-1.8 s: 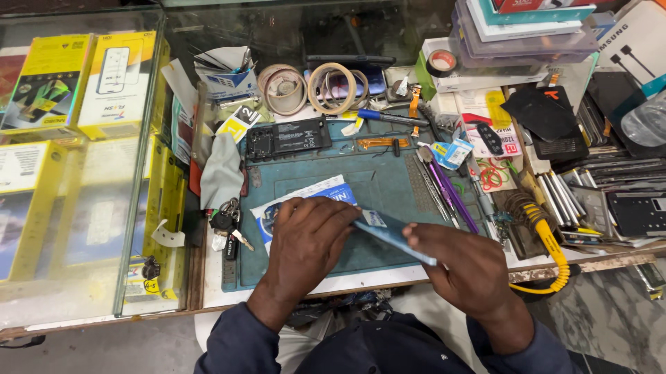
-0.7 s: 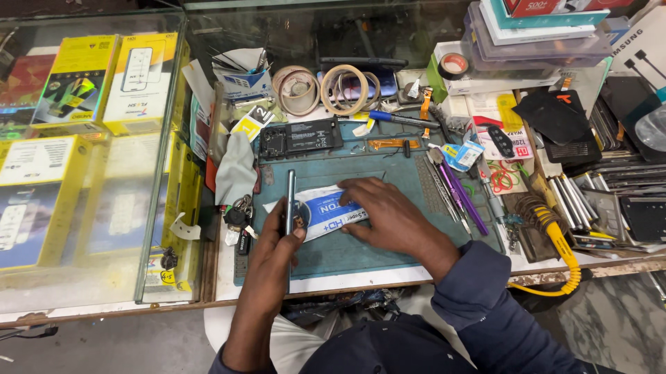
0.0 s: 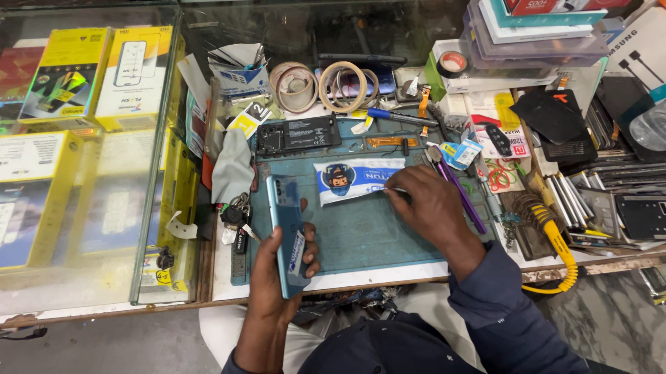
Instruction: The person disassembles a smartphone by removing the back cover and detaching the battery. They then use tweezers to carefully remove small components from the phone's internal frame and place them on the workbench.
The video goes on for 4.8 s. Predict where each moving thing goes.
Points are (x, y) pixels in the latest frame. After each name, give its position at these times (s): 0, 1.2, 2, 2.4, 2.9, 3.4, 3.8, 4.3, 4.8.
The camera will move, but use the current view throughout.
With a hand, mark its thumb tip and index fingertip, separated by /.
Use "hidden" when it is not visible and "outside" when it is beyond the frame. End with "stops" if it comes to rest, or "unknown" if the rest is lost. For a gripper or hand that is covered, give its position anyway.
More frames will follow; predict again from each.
light blue smartphone body: (287, 235) (329, 227) (352, 232) (356, 230) (355, 231) (351, 232) (351, 232) (356, 233) (354, 227)
phone back cover, blue outside and black inside: (289, 235) (329, 227) (352, 232) (359, 229) (357, 230) (351, 231) (351, 231) (361, 232) (356, 227)
left hand: (277, 227)/(304, 205) (297, 228)/(314, 204) (334, 256)/(307, 210) (361, 260)/(355, 205) (355, 258)/(350, 204) (330, 263)/(323, 209) (334, 257)/(333, 206) (362, 261)/(364, 209) (356, 257)/(358, 200)
right hand: (387, 191)/(392, 185) (357, 271)/(361, 204) (392, 255)/(373, 204) (392, 256)/(382, 201) (393, 256)/(384, 204) (393, 256)/(385, 211) (391, 257)/(386, 209) (395, 259)/(384, 210) (388, 260)/(384, 195)

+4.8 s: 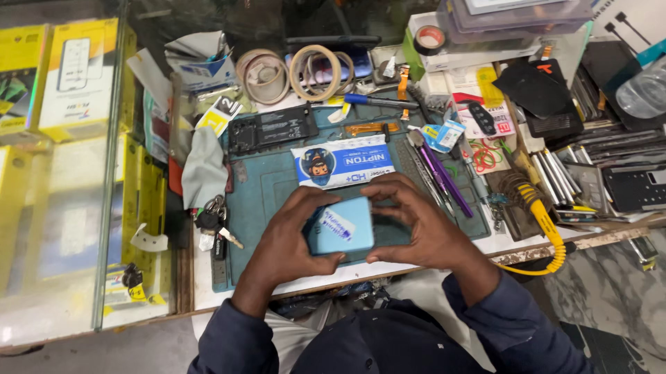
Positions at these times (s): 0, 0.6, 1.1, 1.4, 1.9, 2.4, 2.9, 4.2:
light blue smartphone body: (333, 229) (322, 235) (325, 237) (326, 236) (346, 238) (344, 229) (340, 228) (338, 232)
phone back cover, blue outside and black inside: (335, 228) (321, 233) (321, 235) (320, 234) (319, 232) (311, 225) (289, 221) (230, 196)
left hand: (338, 258)/(336, 199) (331, 264)/(327, 205) (334, 266)/(327, 206) (330, 266)/(326, 207) (328, 262)/(325, 203) (323, 257)/(318, 194) (302, 247)/(295, 187) (227, 193)/(224, 169)
right hand: (370, 261)/(362, 192) (348, 269)/(354, 210) (350, 270)/(351, 214) (350, 270)/(349, 214) (357, 265)/(348, 211) (375, 258)/(371, 191) (384, 249)/(376, 195) (379, 257)/(368, 198)

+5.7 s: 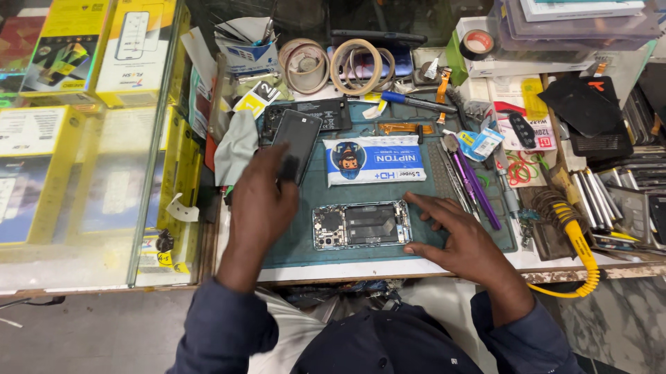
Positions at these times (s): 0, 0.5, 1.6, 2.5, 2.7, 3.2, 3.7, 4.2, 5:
left hand: (283, 181)/(284, 144) (349, 255)/(335, 199) (342, 250)/(319, 187) (343, 250)/(318, 190) (341, 251)/(316, 191) (340, 250)/(316, 190) (340, 242)/(319, 196) (333, 209)/(335, 205) (339, 211)/(335, 213)
right hand: (409, 252)/(408, 193) (410, 232)/(411, 182) (401, 252)/(406, 179) (393, 251)/(391, 188) stops

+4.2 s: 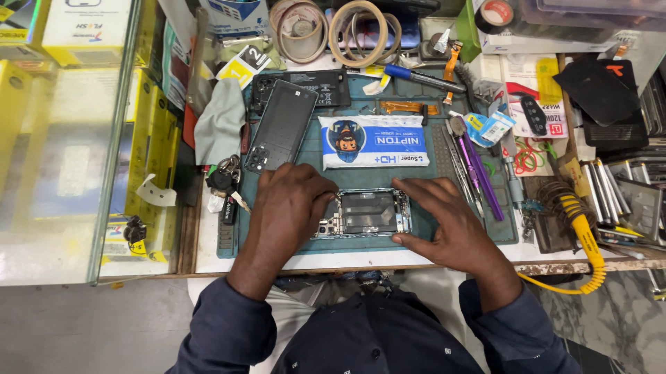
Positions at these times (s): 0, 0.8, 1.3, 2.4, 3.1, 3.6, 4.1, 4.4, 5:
thin black adhesive strip: hidden hidden (345, 209) (358, 231) (322, 255) (303, 239) (281, 221) hidden hidden
left hand: (331, 196)/(332, 192) (337, 199)/(332, 201) (343, 206)/(344, 208) (348, 231)/(356, 226) (298, 257)/(299, 252) (262, 212)/(260, 208) (274, 216)/(272, 203) (339, 193)/(334, 149) (376, 188)/(382, 107)
right hand: (395, 242)/(398, 180) (396, 239)/(397, 179) (395, 238)/(402, 176) (366, 239)/(363, 237) (355, 258)/(355, 255) (403, 217)/(405, 200) (414, 200)/(413, 171) (420, 166)/(435, 138) (403, 174)/(406, 149)

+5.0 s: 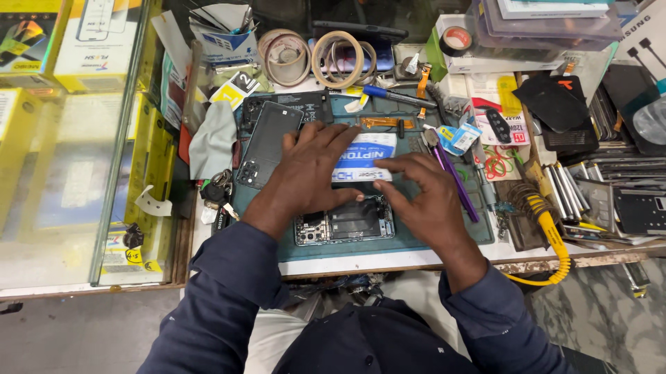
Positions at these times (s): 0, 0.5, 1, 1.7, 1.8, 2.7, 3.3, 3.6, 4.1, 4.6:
phone back cover, blue outside and black inside: (268, 143) (268, 143) (268, 143) (268, 143) (268, 143) (269, 144) (330, 169) (359, 169) (392, 169) (404, 170)
blue and white Nipton pouch: (354, 158) (337, 181) (326, 189) (272, 148) (223, 127) (218, 120) (274, 134) (301, 153) (317, 154) (322, 146)
left hand: (355, 200)/(356, 127) (344, 206)/(344, 148) (345, 194)/(346, 152) (304, 173)/(278, 123) (275, 147)/(232, 109) (266, 144)/(226, 103) (307, 169)/(265, 102) (315, 186)/(299, 118) (317, 188)/(320, 141) (318, 148)/(321, 136)
right hand: (377, 185)/(378, 162) (366, 197)/(366, 184) (354, 221)/(341, 182) (379, 185)/(377, 161) (370, 176)/(367, 157) (283, 156)/(275, 151) (353, 180)/(345, 169) (360, 169)/(358, 151) (363, 191)/(357, 135) (360, 184)/(350, 147)

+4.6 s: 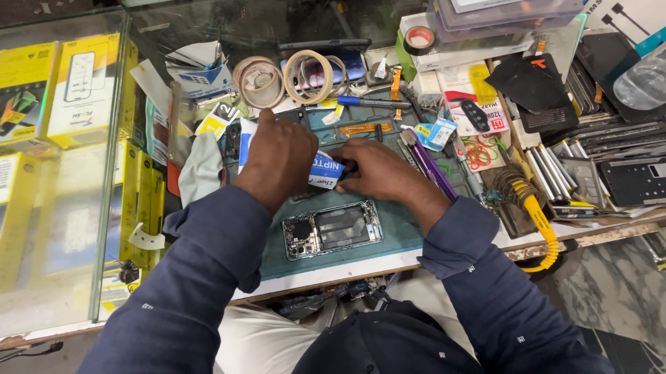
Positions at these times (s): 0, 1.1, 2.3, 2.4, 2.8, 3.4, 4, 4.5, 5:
blue and white Nipton pouch: (302, 161) (289, 152) (288, 152) (288, 153) (288, 157) (289, 158) (287, 159) (285, 155) (281, 155)
small black plastic phone component: hidden hidden hidden hidden (338, 156) (340, 159) (338, 171) (333, 160) (336, 159)
left hand: (295, 164)/(297, 152) (293, 144)/(291, 140) (274, 168)/(291, 138) (273, 170)/(286, 137) (277, 171)/(290, 140) (279, 173)/(288, 140) (275, 175)/(288, 142) (271, 174)/(280, 139) (268, 173)/(277, 137)
right hand: (340, 192)/(325, 158) (344, 185)/(334, 153) (324, 176)/(327, 163) (330, 169)/(329, 160) (355, 164)/(349, 151) (346, 172)/(345, 155) (350, 179)/(348, 163) (337, 171)/(335, 157) (349, 169)/(347, 158)

